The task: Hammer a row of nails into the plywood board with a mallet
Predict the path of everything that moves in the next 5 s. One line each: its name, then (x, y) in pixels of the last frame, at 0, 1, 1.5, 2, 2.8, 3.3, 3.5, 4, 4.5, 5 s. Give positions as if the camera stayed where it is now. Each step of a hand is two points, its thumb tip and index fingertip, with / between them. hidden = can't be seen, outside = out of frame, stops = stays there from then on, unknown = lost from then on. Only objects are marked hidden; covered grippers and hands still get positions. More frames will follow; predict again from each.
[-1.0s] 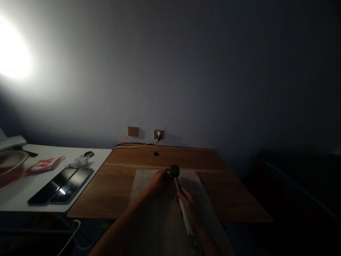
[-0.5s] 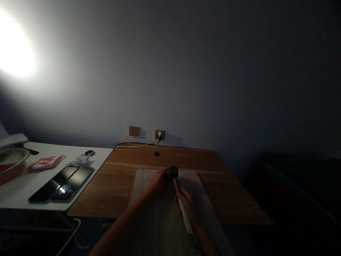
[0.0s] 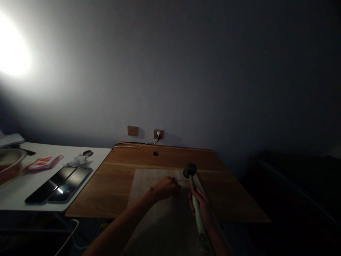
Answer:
rubber mallet: (194, 195) (185, 195) (177, 195) (172, 195) (194, 195) (179, 196) (173, 195) (168, 194) (167, 196) (190, 192)
left hand: (175, 190)/(177, 192) (160, 178)/(164, 178) (160, 178)/(165, 177) unknown
right hand: (191, 188)/(190, 195) (182, 191)/(181, 196) (174, 189)/(174, 196) (170, 189)/(169, 195) (192, 188)/(190, 196) (176, 190)/(175, 198) (171, 190)/(170, 196) (166, 189)/(165, 196) (165, 190)/(164, 196) (187, 184)/(186, 192)

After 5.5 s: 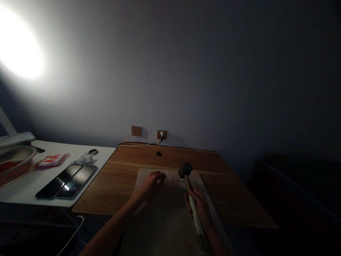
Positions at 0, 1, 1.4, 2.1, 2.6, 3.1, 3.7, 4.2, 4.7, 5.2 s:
rubber mallet: (191, 194) (164, 196) (178, 193) (186, 193) (175, 193) (170, 193) (162, 194) (155, 194) (154, 194) (160, 194)
small metal nail: (164, 177) (155, 174) (156, 175) (157, 178) (157, 178) (157, 178) hidden hidden hidden hidden
left hand: (160, 182)/(166, 181) (153, 180)/(157, 172) (163, 185)/(166, 180) (168, 199)/(168, 200) (160, 192)/(161, 194) (149, 178)/(153, 177) (149, 179)/(153, 178) (149, 180)/(153, 171) stops
right hand: (188, 188)/(187, 196) (162, 188)/(162, 193) (177, 185)/(176, 191) (184, 187)/(183, 195) (175, 187)/(174, 195) (170, 188)/(170, 195) (164, 188)/(163, 196) (157, 189)/(157, 196) (156, 190)/(156, 197) (161, 190)/(162, 194)

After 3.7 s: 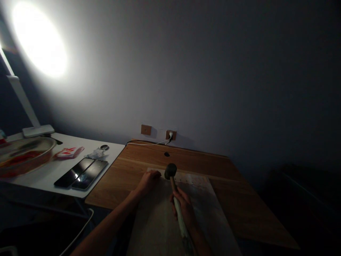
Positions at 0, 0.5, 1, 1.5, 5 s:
rubber mallet: (175, 196) (169, 195) (168, 195) (174, 196) (255, 203)
plywood board: (176, 214) (176, 214) (176, 214) (176, 214) (241, 216)
left hand: (157, 178)/(161, 178) (157, 180)/(161, 170) (157, 179)/(160, 170) (155, 180)/(160, 170) (204, 246)/(211, 223)
right hand: (173, 190)/(171, 197) (166, 189)/(165, 197) (165, 190)/(164, 197) (170, 191)/(170, 195) unknown

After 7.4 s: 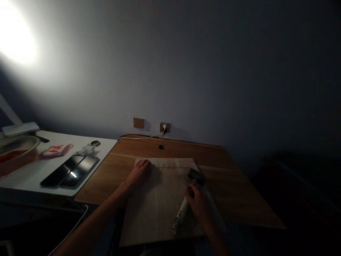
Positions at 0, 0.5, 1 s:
rubber mallet: (189, 196) (191, 201) (195, 202)

